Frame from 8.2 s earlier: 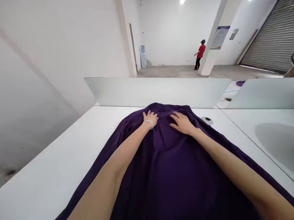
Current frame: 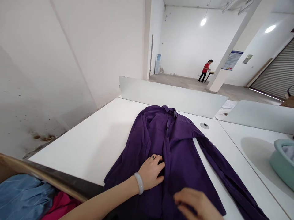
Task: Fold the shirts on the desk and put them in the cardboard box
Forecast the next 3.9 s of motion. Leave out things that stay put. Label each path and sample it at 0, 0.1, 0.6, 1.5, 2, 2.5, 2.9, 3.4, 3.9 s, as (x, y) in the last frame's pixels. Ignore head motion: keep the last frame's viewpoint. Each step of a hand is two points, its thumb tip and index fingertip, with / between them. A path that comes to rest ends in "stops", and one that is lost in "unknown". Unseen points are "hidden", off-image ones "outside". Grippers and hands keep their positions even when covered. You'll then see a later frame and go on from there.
purple button-up shirt: (167, 150) (167, 149) (166, 150) (167, 145) (168, 144) (167, 142) (168, 143) (165, 142) (166, 142)
left hand: (162, 176)/(163, 169) (160, 167)/(162, 166) (151, 114)/(152, 111) (152, 104)/(154, 105) (152, 107)/(153, 106) (164, 118)/(166, 118) (169, 128)/(169, 124) (161, 119)/(161, 119) (162, 128)/(169, 125)
right hand: (179, 192)/(174, 190) (182, 165)/(179, 164) (181, 112)/(179, 112) (172, 113)/(173, 113) (177, 111)/(178, 111) (174, 116)/(170, 115) (174, 117)/(170, 116) (174, 118)/(171, 117) (171, 112)/(169, 111)

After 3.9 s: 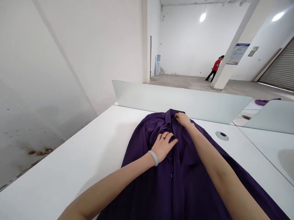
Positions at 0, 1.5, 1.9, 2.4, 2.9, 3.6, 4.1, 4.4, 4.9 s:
purple button-up shirt: (174, 160) (175, 181) (174, 185) (171, 184) (171, 188) (175, 187) stops
left hand: (168, 145)/(177, 140) (172, 216)/outside outside outside outside outside outside outside/(176, 218) outside/(174, 209)
right hand: (177, 118)/(174, 118) outside outside outside (191, 199)/(183, 194) (176, 187)/(168, 181) (181, 179)/(174, 173) (182, 181)/(175, 178) (180, 182)/(174, 180)

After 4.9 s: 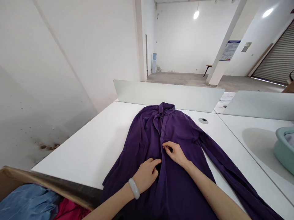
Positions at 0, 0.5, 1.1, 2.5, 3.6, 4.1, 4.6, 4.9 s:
purple button-up shirt: (163, 150) (162, 150) (162, 150) (165, 145) (159, 141) (160, 143) (159, 139) (165, 144)
left hand: (153, 170)/(161, 162) (153, 167)/(156, 171) (154, 171)/(159, 171) (146, 172)/(150, 163) (112, 119)/(111, 116) unknown
right hand: (166, 148)/(162, 147) (166, 148)/(161, 147) (165, 148)/(161, 147) (164, 108)/(164, 110) (164, 110)/(164, 109) (162, 111)/(163, 107) stops

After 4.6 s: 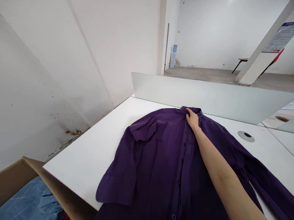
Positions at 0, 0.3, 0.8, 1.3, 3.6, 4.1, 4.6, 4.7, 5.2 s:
purple button-up shirt: (184, 156) (186, 156) (188, 155) (182, 161) (190, 170) (190, 170) (187, 168) (184, 166) (182, 163)
left hand: (117, 218)/(125, 212) (140, 181)/(152, 179) (166, 122)/(165, 117) (157, 133)/(163, 127) (203, 180)/(196, 163) (193, 172)/(196, 165) (199, 152)/(199, 148) (198, 143)/(199, 138) (194, 120)/(194, 116)
right hand: (187, 114)/(186, 109) (187, 115)/(188, 108) (176, 124)/(179, 119) (170, 150)/(167, 137) unknown

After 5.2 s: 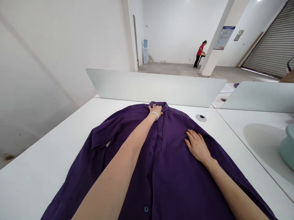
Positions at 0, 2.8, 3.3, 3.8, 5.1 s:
purple button-up shirt: (154, 156) (161, 154) (161, 155) (160, 157) (162, 175)
left hand: (162, 112)/(162, 109) (158, 109)/(160, 110) (158, 109)/(160, 110) (161, 122)/(163, 119) outside

